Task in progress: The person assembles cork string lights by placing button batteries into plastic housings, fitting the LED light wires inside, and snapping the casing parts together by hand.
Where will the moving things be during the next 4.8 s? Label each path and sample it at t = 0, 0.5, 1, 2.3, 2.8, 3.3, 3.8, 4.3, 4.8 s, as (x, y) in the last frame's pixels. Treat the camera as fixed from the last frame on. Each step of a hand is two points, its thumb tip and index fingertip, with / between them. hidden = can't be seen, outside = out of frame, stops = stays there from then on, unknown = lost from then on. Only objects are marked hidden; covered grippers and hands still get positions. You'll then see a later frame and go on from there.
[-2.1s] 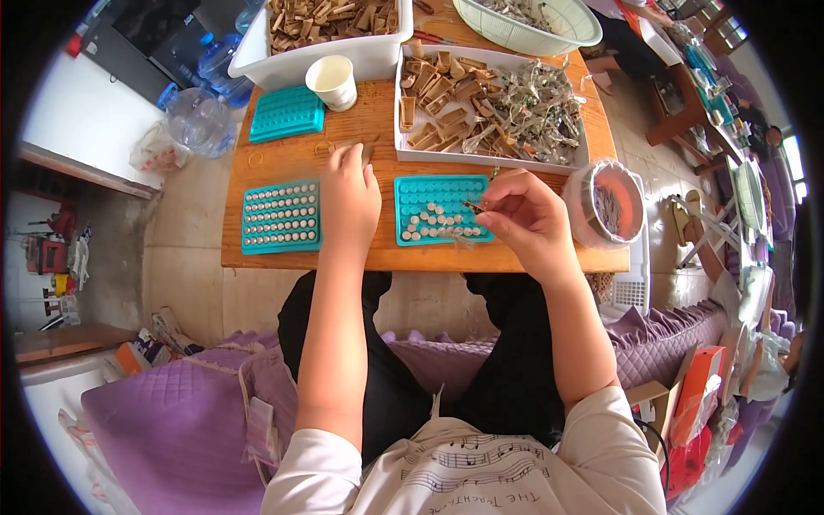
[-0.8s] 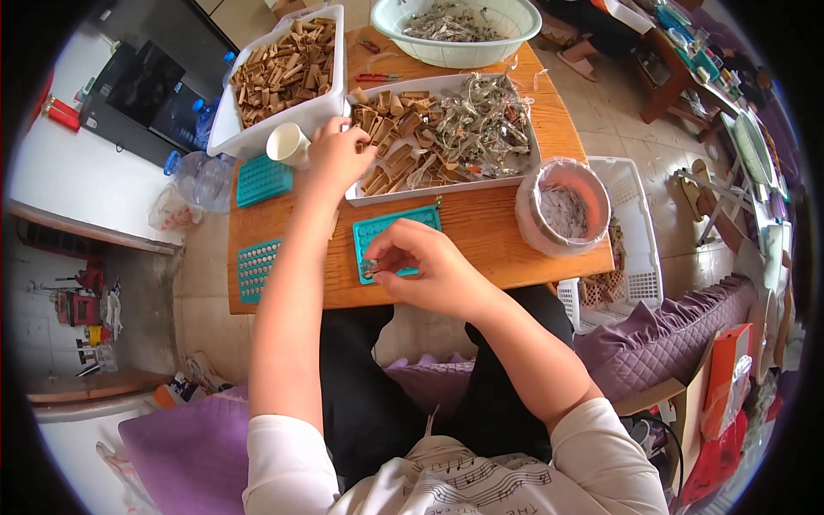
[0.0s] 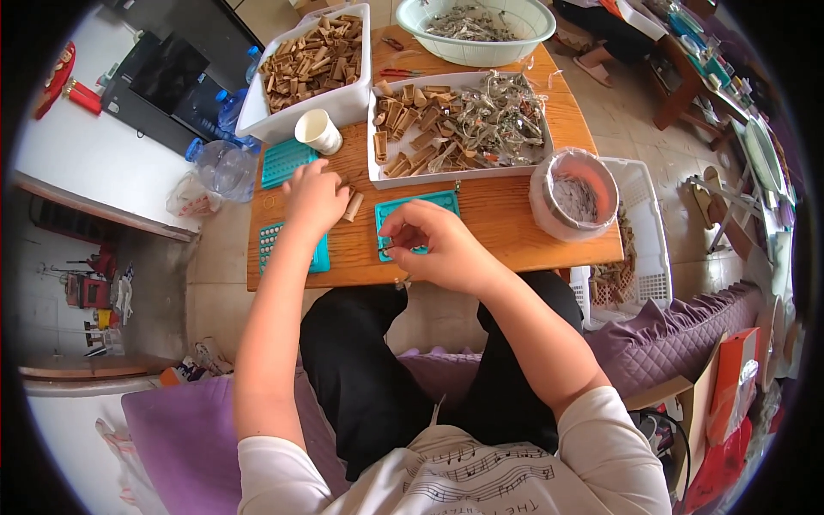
LED wire bundle with switch: (394, 264) (403, 248) (403, 241) (399, 245) (401, 238) (398, 243) (408, 237) (395, 245) (392, 234)
brown plastic battery housing: hidden hidden (384, 127) hidden hidden hidden hidden (345, 199) (345, 199)
left hand: (342, 186)/(337, 186) (389, 140)/(385, 134) (383, 133)/(381, 127) (389, 128)/(392, 119) (388, 141)/(399, 136) (391, 128)/(389, 118) (393, 124)/(392, 121) (373, 108)/(377, 106) (394, 122)/(374, 116)
right hand: (396, 252)/(391, 235) (408, 250)/(399, 234) (417, 247)/(408, 231) (413, 252)/(404, 235) (412, 247)/(403, 230) (405, 248)/(396, 232) (419, 245)/(410, 226) (398, 248)/(391, 232) (391, 252)/(388, 235)

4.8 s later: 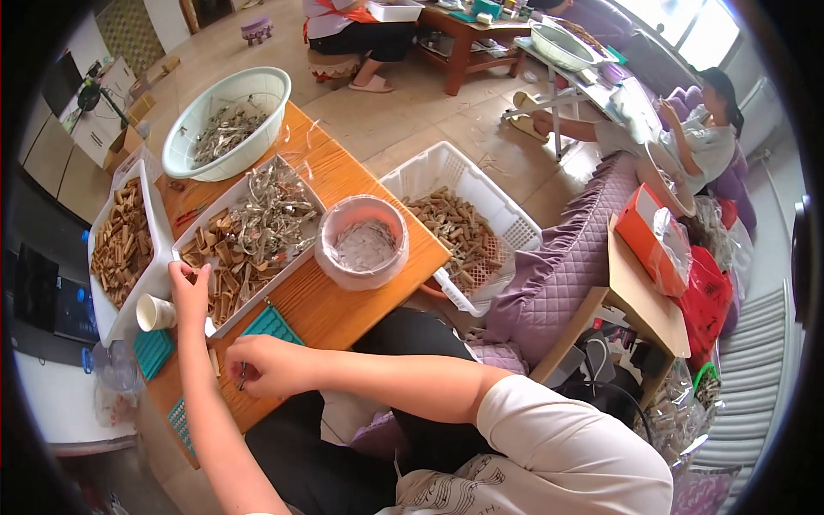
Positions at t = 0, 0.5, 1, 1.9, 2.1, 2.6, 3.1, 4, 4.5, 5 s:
LED wire bundle with switch: (242, 376) (244, 362) (241, 349) (245, 345) (244, 349) hidden hidden (277, 390) (297, 410) (294, 402)
brown plastic battery housing: (188, 270) (189, 306) (210, 361) (241, 340) (241, 340) (224, 346) (216, 350) (243, 361) (264, 377) (264, 369)
left hand: (203, 266)/(185, 271) (177, 294)/(178, 282) (195, 362)/(197, 322) (243, 352)/(233, 326) (245, 352)/(235, 328) (240, 351)/(216, 336) (226, 355)/(213, 332) (235, 362)/(231, 343) (253, 372)/(259, 356) (254, 370)/(256, 349)
right hand: (251, 391)/(240, 379) (251, 367)/(235, 354) (250, 344)/(245, 331) (253, 344)/(243, 328) (251, 345)/(242, 330) (249, 358)/(229, 339) (245, 371)/(224, 335) (266, 326)/(252, 317) (283, 343)/(280, 340) (259, 364)/(253, 358)

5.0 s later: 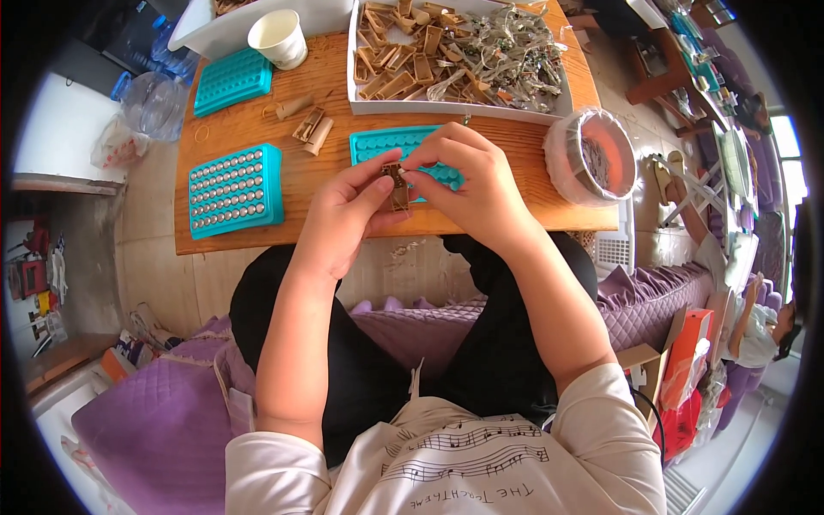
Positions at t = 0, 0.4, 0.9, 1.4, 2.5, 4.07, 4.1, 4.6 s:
LED wire bundle with switch: (404, 248) (395, 250) (392, 250) (394, 252) (394, 250) (388, 249) (374, 248) (382, 256)
brown plastic battery housing: (397, 187) (392, 185) (384, 188) (384, 188) (383, 187) stops
silver button battery: (403, 173) (392, 171) (385, 175) hidden hidden hidden hidden hidden
silver button battery: hidden hidden hidden (396, 151) (381, 174) hidden hidden hidden
left hand: (388, 179)/(400, 157) (382, 176)/(393, 154) (378, 179)/(386, 157) (378, 180)/(386, 161) (379, 174)/(387, 157) (356, 166)/(374, 149) (358, 167)/(376, 149) (372, 173)/(381, 150)
right hand: (416, 177)/(416, 166) (422, 165)/(417, 153) (416, 170)/(413, 161) (408, 158)/(408, 150) (403, 175)/(394, 164) (416, 163)/(416, 148) (413, 160)/(413, 145) (395, 169)/(390, 158)

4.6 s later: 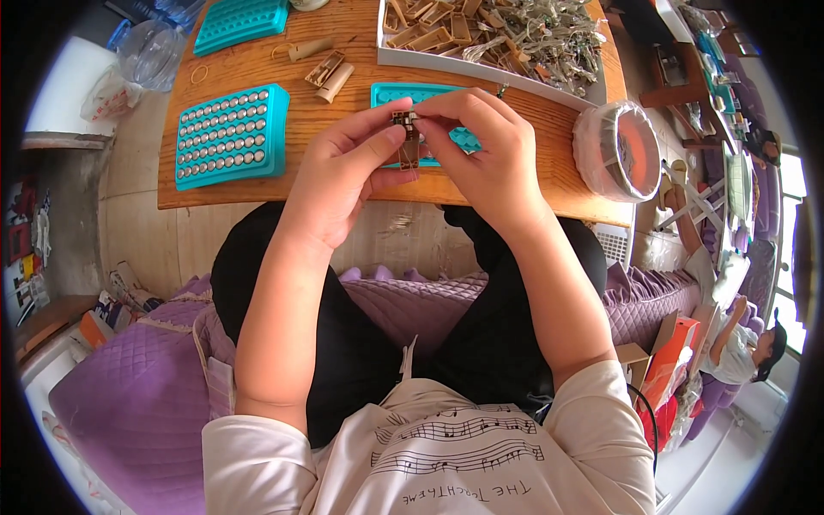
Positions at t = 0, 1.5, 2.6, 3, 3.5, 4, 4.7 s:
LED wire bundle with switch: (399, 221) (416, 210) (393, 165) (376, 156) (307, 204) (309, 223) (340, 197)
brown plastic battery housing: (407, 139) (417, 141) (355, 102) (346, 107) (290, 143) (312, 168) (324, 146)
left hand: (401, 126)/(410, 103) (411, 146)/(411, 125) (336, 82)/(333, 76) (316, 81)/(322, 84) (269, 109)/(277, 109) (299, 135)/(303, 134) (306, 122)/(320, 106)
right hand: (429, 125)/(427, 111) (436, 156)/(444, 140) (377, 132)/(391, 126) (368, 125)/(378, 117) (366, 132)/(371, 114) (549, 41)/(537, 38) (344, 123)/(328, 93)

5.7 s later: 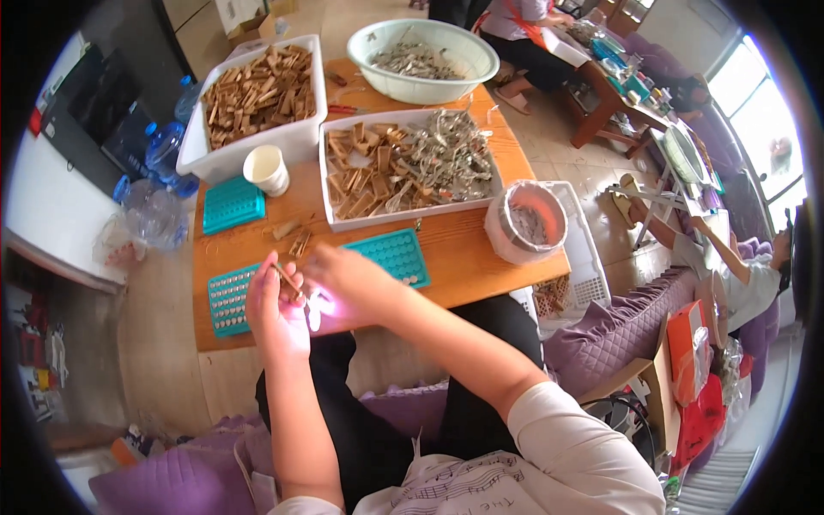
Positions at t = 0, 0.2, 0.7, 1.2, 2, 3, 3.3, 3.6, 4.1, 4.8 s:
LED wire bundle with switch: (314, 313) (334, 269) (371, 292) (397, 285) (400, 282) (392, 297) (391, 302) (404, 303) (364, 304) (281, 317)
brown plastic battery housing: (290, 283) (300, 267) (342, 251) (362, 244) (374, 240) (383, 243) (389, 253) (385, 258) (340, 256) (237, 306)
brown plastic casing cover: hidden hidden hidden hidden hidden (422, 242) (419, 241) (405, 333) hidden hidden
left hand: (267, 272)/(271, 255) (278, 256)/(280, 240) (332, 239)/(326, 224) (352, 234)/(345, 217) (352, 237)/(364, 219) (364, 235)/(374, 220) (373, 241)/(386, 227) (368, 252)/(380, 247) (311, 255)/(332, 230) (228, 299)/(231, 294)
right hand: (324, 294)/(313, 281) (363, 260)/(361, 249) (363, 274)/(367, 272) (380, 262)/(386, 268) (395, 258)/(394, 262) (418, 263)/(417, 228) (424, 269)/(412, 223) (411, 270)/(404, 244) (449, 356)/(458, 344) unknown

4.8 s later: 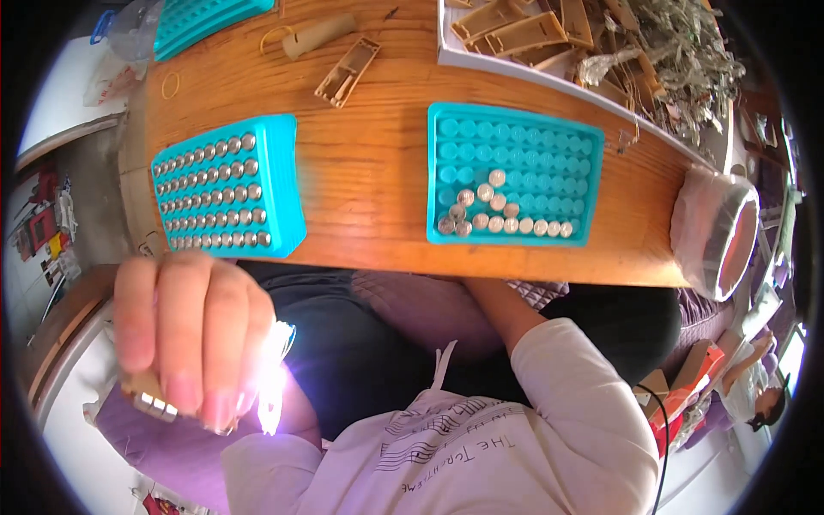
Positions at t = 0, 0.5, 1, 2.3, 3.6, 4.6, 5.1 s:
LED wire bundle with switch: (272, 380) (285, 369) (228, 333) hidden (545, 349) (526, 368) (519, 350)
brown plastic battery housing: (161, 399) hidden hidden hidden (597, 268) (591, 297) (572, 289)
brown plastic casing cover: hidden hidden hidden hidden hidden (614, 340) (594, 293)
left hand: (136, 391)/(136, 360) (143, 396)/(151, 384) (68, 352)/(76, 364) (71, 313)/(63, 283) (585, 240)/(626, 173) (580, 271)/(615, 217) (573, 219)/(602, 208)

